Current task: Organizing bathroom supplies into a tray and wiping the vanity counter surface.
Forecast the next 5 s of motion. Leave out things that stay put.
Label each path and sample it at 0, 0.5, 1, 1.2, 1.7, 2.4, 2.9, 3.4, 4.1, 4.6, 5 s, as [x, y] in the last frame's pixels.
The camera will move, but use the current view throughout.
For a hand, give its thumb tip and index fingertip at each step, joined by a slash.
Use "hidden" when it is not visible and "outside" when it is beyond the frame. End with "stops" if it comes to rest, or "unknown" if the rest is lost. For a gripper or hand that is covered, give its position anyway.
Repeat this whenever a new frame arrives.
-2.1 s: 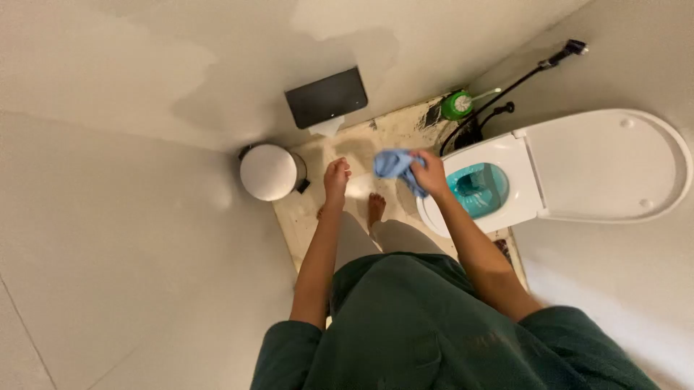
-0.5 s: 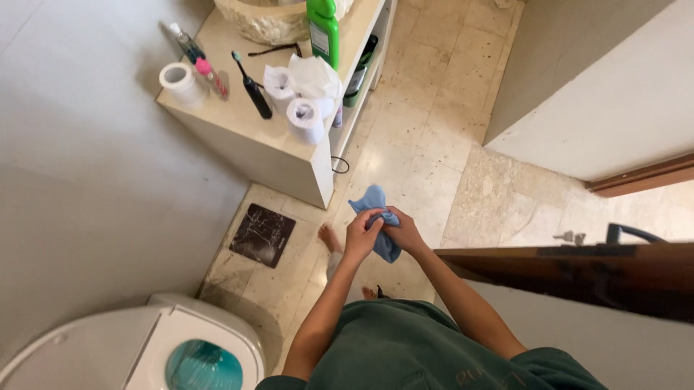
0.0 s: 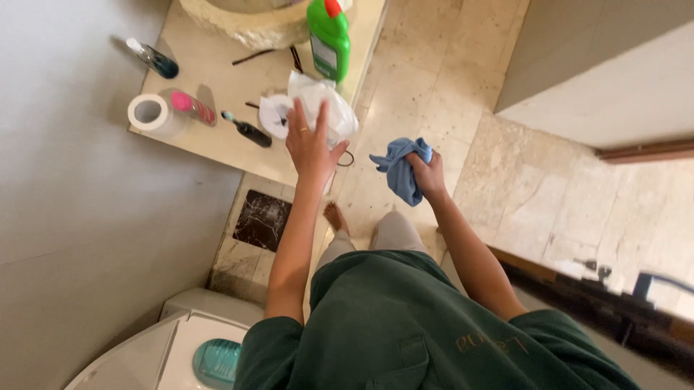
blue cleaning cloth: [402, 168] [410, 57] outside [223, 1] [261, 22] stops
green plastic tray: [357, 63] [357, 63] [357, 63] [357, 63] [357, 63] [357, 63] [357, 63] [357, 63] [357, 63] [365, 77] [369, 82]
crumpled white wrapper: [325, 103] [279, 74] [263, 91] stops
white toilet paper roll: [323, 123] [323, 123] [323, 123] [323, 123] [321, 134] [374, 153] [471, 93] [471, 76] [441, 58] [430, 59] [381, 77]
white toilet paper roll: [275, 114] [275, 114] [275, 114] [275, 114] [276, 117] [332, 126] [465, 48] [465, 34] [437, 24] [427, 24] [433, 20]
white toilet paper roll: [319, 159] [319, 159] hidden hidden hidden [350, 166] [440, 76] [442, 45] [413, 39] [405, 38] [410, 33]
left hand: [345, 142]/[325, 101] [280, 86]/[267, 71] [336, 131]/[304, 108] [339, 134]/[302, 101] [331, 141]/[307, 127] [345, 174]/[335, 146] [435, 80]/[436, 62] [438, 43]/[437, 25] [372, 77]/[356, 82] [376, 92]/[374, 95] [376, 82]/[374, 87]
right hand: [407, 155]/[412, 160] [414, 40]/[411, 27] [249, 17]/outside [252, 26]/[236, 10] [326, 119]/[289, 122] [369, 143]/[350, 128] [478, 85]/[454, 56] [473, 64]/[450, 47] [440, 50]/[423, 35] [434, 49]/[417, 35] [375, 63]/[367, 58]

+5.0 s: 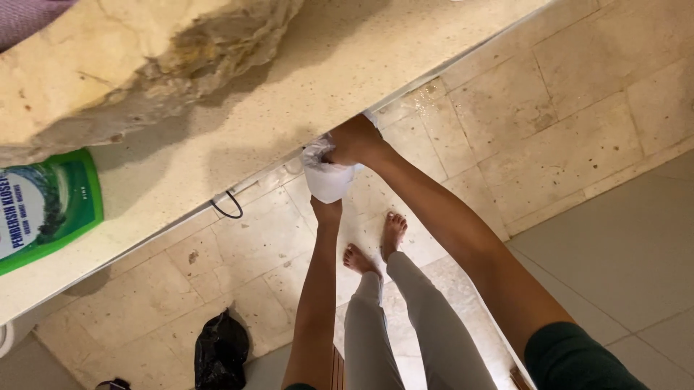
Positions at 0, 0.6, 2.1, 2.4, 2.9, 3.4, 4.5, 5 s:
green plastic tray: [337, 147] [336, 160] [347, 297] [310, 321] outside outside outside outside
white printed wipes packet: [337, 136] [337, 136] [379, 323] [332, 330] outside outside stops
white toilet paper roll: [327, 173] [401, 260] outside stops
white toilet paper roll: [437, 190] [449, 208] outside stops
white toilet paper roll: [387, 179] [394, 193] hidden outside stops
left hand: [324, 168]/[322, 167] [327, 185]/[310, 173] [357, 372]/[317, 322] outside/[293, 355] outside outside outside outside
right hand: [326, 157]/[328, 136] [429, 260]/[417, 210] outside/[363, 326] outside/[313, 322] outside outside unknown

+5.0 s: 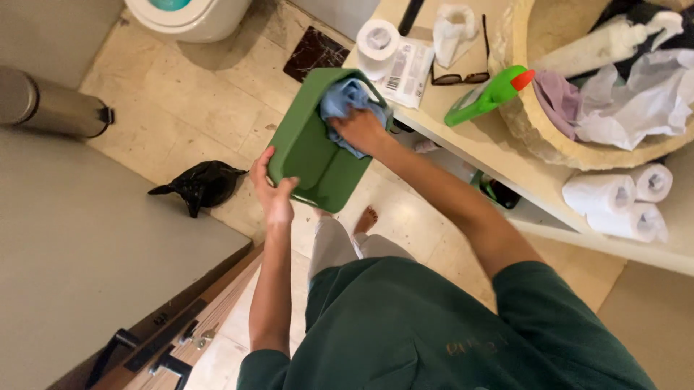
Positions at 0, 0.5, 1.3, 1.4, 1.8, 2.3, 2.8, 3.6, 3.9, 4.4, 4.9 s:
blue cleaning cloth: [349, 108] [308, 108] [261, 149] [247, 180] [227, 155] [295, 134] [368, 232] [404, 220] [419, 223] [398, 213] [401, 243]
green plastic tray: [325, 141] [275, 134] [241, 161] [247, 147] [230, 134] [268, 141] [341, 155] [406, 154] [405, 157] [396, 144] [427, 195]
white toilet paper roll: [377, 46] [377, 46] [377, 46] [377, 46] [377, 46] [377, 46] [377, 46] [377, 46] [377, 46] [391, 75] [442, 143]
left hand: [296, 180]/[271, 151] [269, 202]/[232, 166] [216, 199]/[181, 174] [213, 193]/[179, 170] [200, 181]/[169, 156] [221, 174]/[194, 151] [285, 168]/[277, 141] [393, 77]/[384, 87] [374, 66]/[376, 32] [373, 96]/[374, 74] [415, 168]/[421, 142]
right hand: [340, 126]/[335, 124] [297, 134]/[302, 105] [270, 169]/[267, 156] [254, 191]/[252, 180] [227, 187]/[226, 168] [291, 150]/[288, 150] [375, 206]/[375, 203] [458, 185]/[434, 180] [450, 191]/[428, 201] [435, 183]/[422, 199] [458, 242]/[441, 254]

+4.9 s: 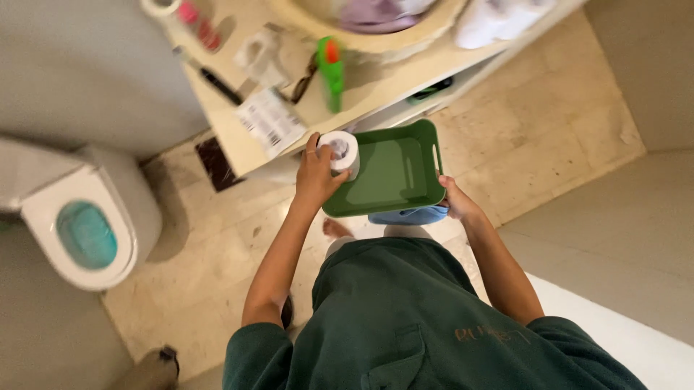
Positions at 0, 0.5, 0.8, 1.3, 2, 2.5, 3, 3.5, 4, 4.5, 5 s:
blue cleaning cloth: [409, 216] [520, 183] [563, 176] [526, 176] [521, 180] [531, 168] [529, 167] [524, 163] [538, 156] [559, 156] [540, 154]
green plastic tray: [383, 169] [502, 130] [527, 125] [508, 121] [495, 128] [503, 119] [503, 116] [496, 107] [524, 103] [538, 100] [508, 100]
white toilet paper roll: [339, 154] [538, 51] stops
white toilet paper roll: [481, 24] [481, 24] [480, 18] [528, 85] [520, 103] [510, 108] [505, 107] [523, 83] [581, 21] stops
white toilet paper roll: [524, 15] [524, 15] [524, 15] [524, 15] [524, 15] [524, 15] [524, 15] [524, 15] [524, 15] [522, 7] [560, 91]
left hand: [350, 176]/[331, 159] [498, 56]/[503, 13] [489, 47]/[483, 13] [521, 114]/[518, 71] [503, 135]/[502, 80] [495, 146]/[487, 102] [477, 134]/[475, 100] [491, 123]/[466, 70] [523, 74]/[506, 27] [525, 36]/[523, 17] [548, 111]/[550, 84]
right hand: [438, 171]/[439, 190] [566, 136]/[537, 158] [592, 130]/[558, 150] [568, 121]/[535, 141] [555, 134]/[524, 149] [550, 126]/[535, 120] [554, 131]/[541, 117] [552, 126]/[542, 113] [578, 115]/[563, 108] [588, 117]/[572, 109] [567, 113]/[550, 108]

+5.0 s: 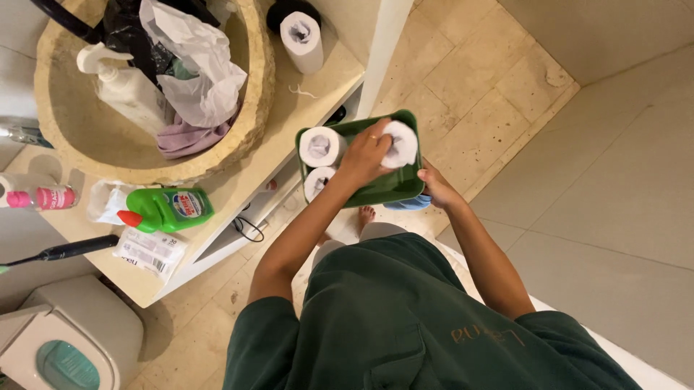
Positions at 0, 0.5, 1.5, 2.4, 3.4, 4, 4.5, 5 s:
blue cleaning cloth: [408, 203] [394, 204] [401, 184] [393, 186] [383, 187] stops
green plastic tray: [360, 160] [351, 150] [361, 138] [352, 132] [345, 140] [340, 139] [339, 135] [339, 133]
white toilet paper roll: [397, 144] [396, 126] [390, 101] [390, 101] [376, 111] [372, 107] [372, 109] [378, 107]
white toilet paper roll: [301, 40] [301, 40] [304, 41] [388, 136] [377, 156] stops
left hand: [398, 162]/[385, 141] [403, 150]/[411, 123] [321, 65]/[308, 46] [390, 162]/[381, 145] [366, 120]/[356, 111] [393, 129]/[394, 110] [392, 123]/[386, 123] [375, 122]/[375, 108]
right hand: [410, 164]/[408, 149] [406, 150]/[397, 158] [412, 145]/[397, 151] [409, 137]/[396, 153] [390, 141]/[384, 152] [391, 140]/[384, 156] [390, 134]/[386, 155] [389, 130]/[386, 151]

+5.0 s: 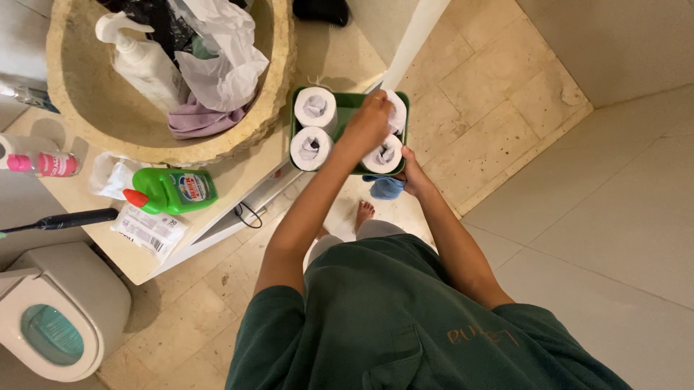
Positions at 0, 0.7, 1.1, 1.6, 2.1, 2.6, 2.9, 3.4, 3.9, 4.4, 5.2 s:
blue cleaning cloth: [386, 187] [383, 189] [388, 188] [395, 198] [344, 239] [335, 260] [350, 270] [401, 283] [428, 260] [395, 191] [387, 219]
green plastic tray: [348, 132] [345, 133] [345, 134] [351, 159] [287, 228] [276, 250] [303, 240] [354, 245] [379, 226] [339, 197] [308, 147]
white printed wipes packet: [150, 231] [150, 231] [150, 231] [150, 231] [150, 231] [158, 308] [273, 261] [352, 234] [377, 226] stops
white toilet paper roll: [391, 112] [385, 109] [382, 107] [378, 194] stops
left hand: [386, 125]/[387, 111] [380, 107]/[380, 108] [399, 124]/[386, 98] [308, 181]/[296, 169] [175, 230]/[131, 252] [161, 296]/[163, 291] [272, 273]/[254, 257] [355, 251]/[349, 235] [350, 231]/[325, 220] [327, 227]/[333, 219] [312, 151]/[308, 154]
right hand: [399, 135]/[393, 156] [396, 142]/[388, 156] [398, 147]/[387, 156] [404, 154]/[403, 172] [325, 209]/[321, 199] [314, 238]/[305, 222] [341, 238]/[345, 228] [395, 253]/[392, 232] [421, 231]/[416, 214] [389, 174]/[389, 171] [385, 204]/[386, 206]

